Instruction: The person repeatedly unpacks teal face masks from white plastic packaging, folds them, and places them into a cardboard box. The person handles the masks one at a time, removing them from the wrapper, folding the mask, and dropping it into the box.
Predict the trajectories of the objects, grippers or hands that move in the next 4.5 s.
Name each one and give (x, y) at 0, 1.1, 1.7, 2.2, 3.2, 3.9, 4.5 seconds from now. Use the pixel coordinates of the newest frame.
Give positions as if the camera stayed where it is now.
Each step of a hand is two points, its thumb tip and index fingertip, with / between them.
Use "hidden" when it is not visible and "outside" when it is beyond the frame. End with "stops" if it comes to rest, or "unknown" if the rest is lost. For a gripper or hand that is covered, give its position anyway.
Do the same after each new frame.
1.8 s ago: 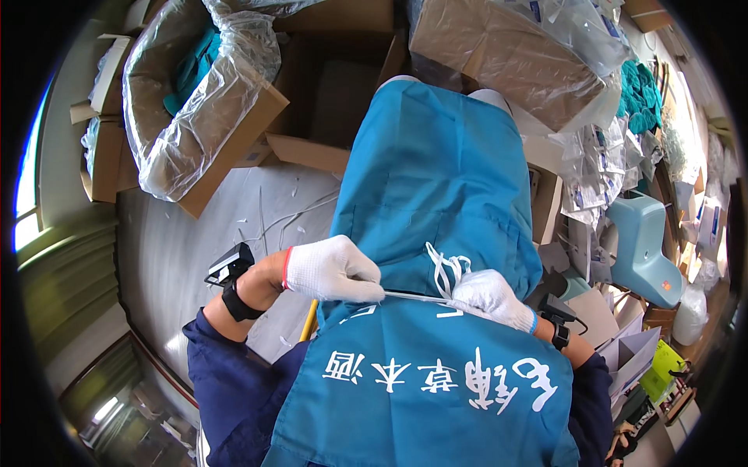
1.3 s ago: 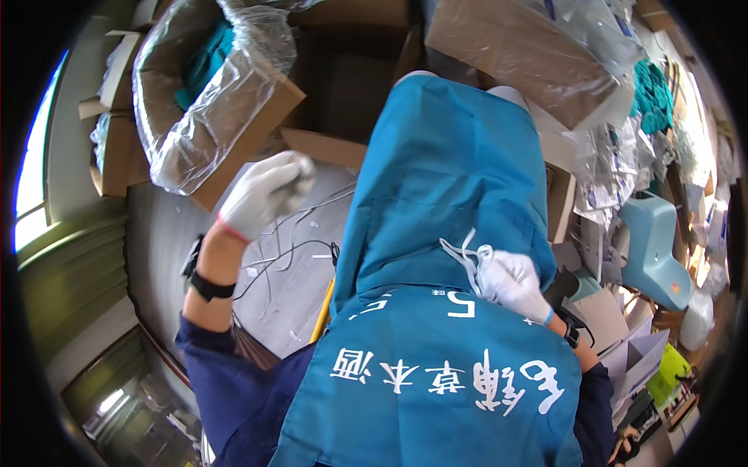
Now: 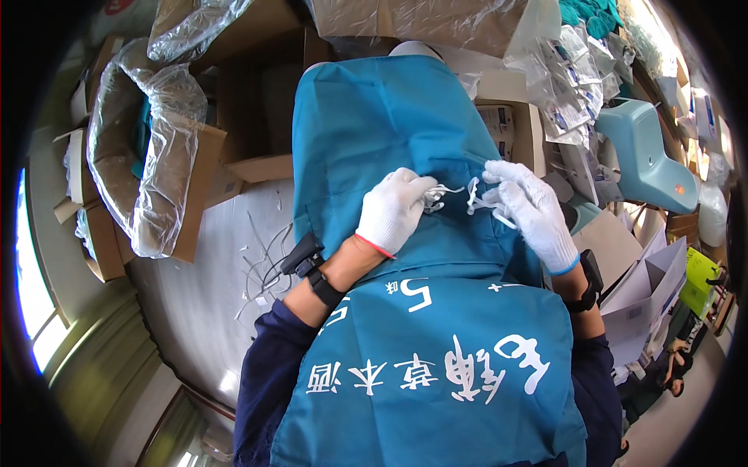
white elastic straps: (451, 196) (289, 94) hidden hidden hidden hidden hidden
white plastic mask packaging: (496, 126) (496, 126) (496, 126) (491, 140) (507, 132) (423, 109) (397, 131)
left hand: (420, 196)/(434, 183) (276, 42)/(284, 59) (312, 33)/(304, 24) (350, 67)/(345, 59) (376, 54)/(374, 51) (374, 19)/(368, 14) (390, 100)/(387, 92)
right hand: (505, 183)/(489, 170) (471, 142)/(461, 142) (504, 130)/(494, 132) (497, 152)/(498, 154) (520, 135)/(523, 141) (497, 98)/(479, 85) (470, 110)/(488, 81)

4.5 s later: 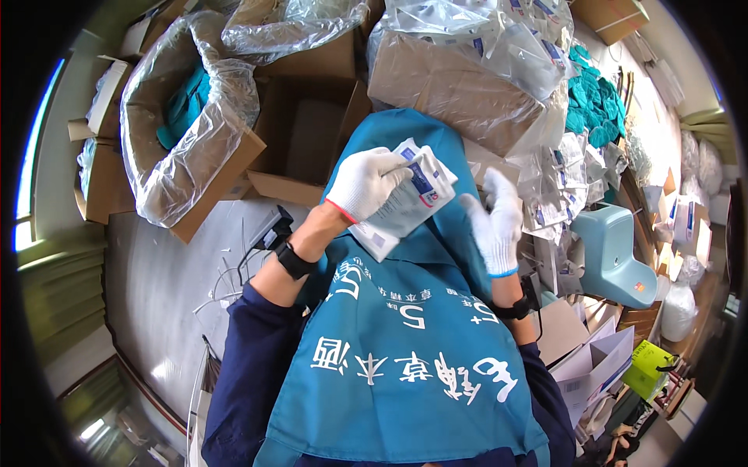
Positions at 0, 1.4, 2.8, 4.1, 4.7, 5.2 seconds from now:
white plastic mask packaging: (406, 198) (410, 186) (436, 189) (396, 174) (375, 184) (396, 153)
teal face mask: hidden hidden (437, 147) (370, 169) (372, 181) (290, 123)
left hand: (409, 175)/(409, 169) (398, 182)/(395, 186) (356, 130)/(364, 144) (377, 186)/(380, 163) (369, 192)/(373, 175) (252, 133)/(265, 121)
right hand: (463, 197)/(483, 178) (424, 143)/(429, 140) (409, 162)/(416, 149) (407, 217)/(409, 194) (404, 203)/(403, 190) (426, 190)/(420, 182)

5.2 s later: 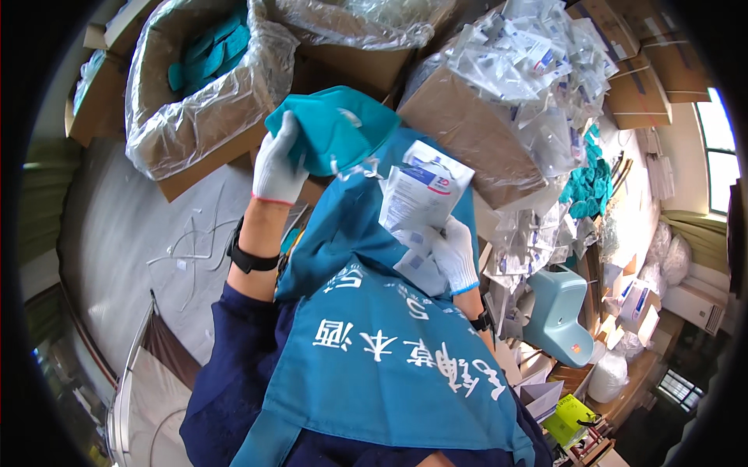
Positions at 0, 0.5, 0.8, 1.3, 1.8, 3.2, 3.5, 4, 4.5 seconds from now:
white plastic mask packaging: (422, 198) (605, 71) (580, 45) hidden hidden hidden hidden hidden hidden
teal face mask: (331, 131) (370, 160) (374, 164) (385, 200) (445, 164) (403, 155) (413, 199) (452, 196) (394, 156)
teal face mask: (365, 120) (411, 154) (415, 159) (491, 156) (466, 158) (412, 152) (421, 198) (474, 207) (406, 157)
white elastic straps: hidden hidden hidden hidden (409, 216) (438, 173) (451, 175) (403, 174) (412, 213)
left hand: (290, 127)/(304, 116) (327, 134)/(354, 128) (337, 139)/(366, 133) (377, 182)/(386, 182) (431, 144)/(435, 141) (416, 163)/(415, 165) (417, 214)/(419, 215) (425, 187)/(414, 232) (387, 140)/(387, 136)
right hand: (428, 231)/(424, 221) (584, 92)/(588, 96) (515, 137)/(498, 125) (511, 181)/(506, 178) (490, 193)/(458, 156) (452, 145)/(456, 137) (470, 157)/(462, 158) (433, 194)/(418, 185) (426, 172)/(414, 170)

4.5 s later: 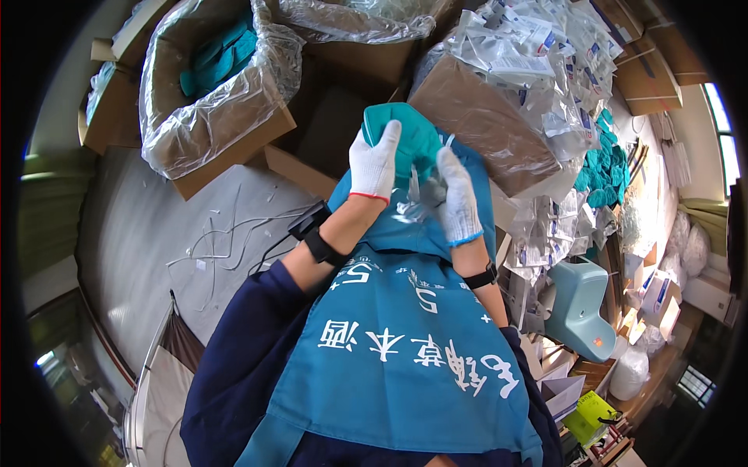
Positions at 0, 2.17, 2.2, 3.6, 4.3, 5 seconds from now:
white elastic straps: (423, 196) (487, 183) (487, 184) (462, 187) (452, 180) (453, 180)
left hand: (395, 124)/(396, 122) (431, 180)/(451, 156) (439, 188)/(459, 163) (450, 175)/(449, 192) (446, 177)/(446, 176) (445, 197)/(438, 190)
right hand: (435, 154)/(424, 153) (518, 167)/(505, 169) (519, 166)/(505, 169) (480, 178)/(468, 187) (459, 182)/(453, 180) (448, 201)/(444, 193)

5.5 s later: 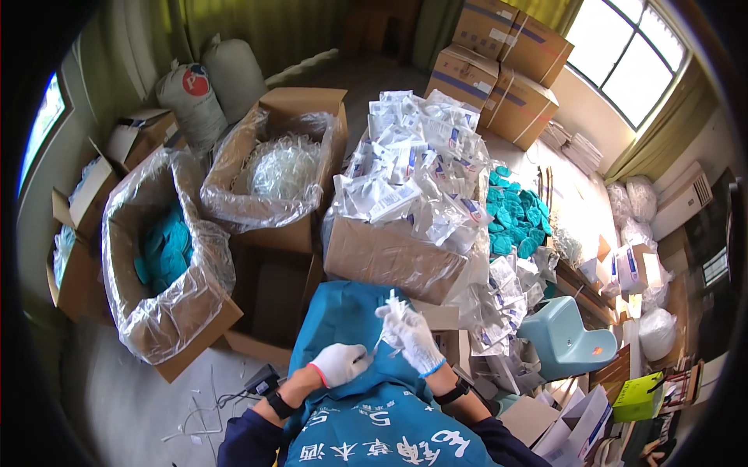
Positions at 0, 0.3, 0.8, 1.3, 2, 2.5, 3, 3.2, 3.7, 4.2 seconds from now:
white elastic straps: (392, 313) (363, 350) (425, 336) (512, 295) (446, 303) (439, 299) (420, 311) (402, 357) (467, 334) (443, 334)
left hand: (370, 357)/(360, 360) (363, 356)/(361, 359) (397, 345)/(393, 370) (345, 350)/(348, 359) (401, 303)/(405, 294) (419, 311)/(417, 318) (413, 331)/(402, 342) (400, 382)/(391, 380) (341, 310)/(343, 322) (421, 354)/(422, 374)
right hand: (388, 320)/(379, 317) (361, 365)/(358, 365) (447, 311)/(452, 335) (561, 274)/(554, 301) (471, 267)/(477, 288) (466, 266)/(471, 285) (424, 311)/(421, 316) (399, 376)/(396, 377) (483, 299)/(490, 325) (464, 281)/(475, 311)

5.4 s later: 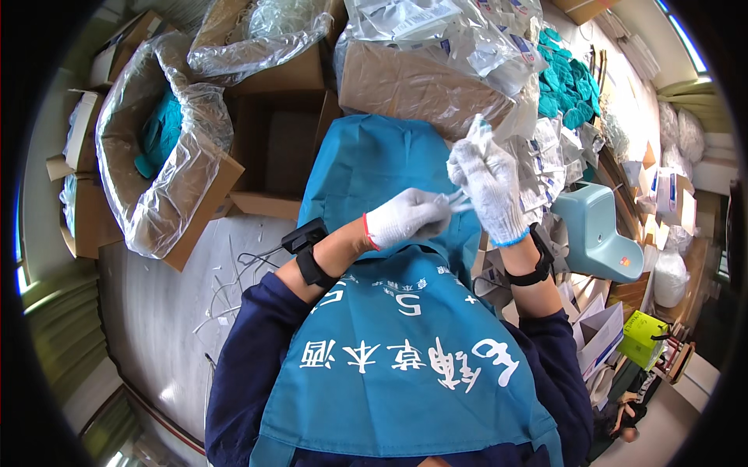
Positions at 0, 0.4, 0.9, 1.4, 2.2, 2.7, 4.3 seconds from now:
white elastic straps: (466, 177) (425, 212) (437, 290) (500, 222) (375, 159) outside hidden
left hand: (446, 207)/(440, 231) (428, 245)/(425, 241) (388, 304)/(366, 301) (264, 195)/(263, 206) (371, 167)/(369, 166) outside/(217, 15) (439, 46)/(442, 46)
right hand: (456, 151)/(451, 160) (415, 231)/(432, 221) (441, 305)/(452, 310) (497, 228)/(491, 236) (388, 157)/(365, 149) (389, 207)/(373, 211) (467, 166)/(467, 164)

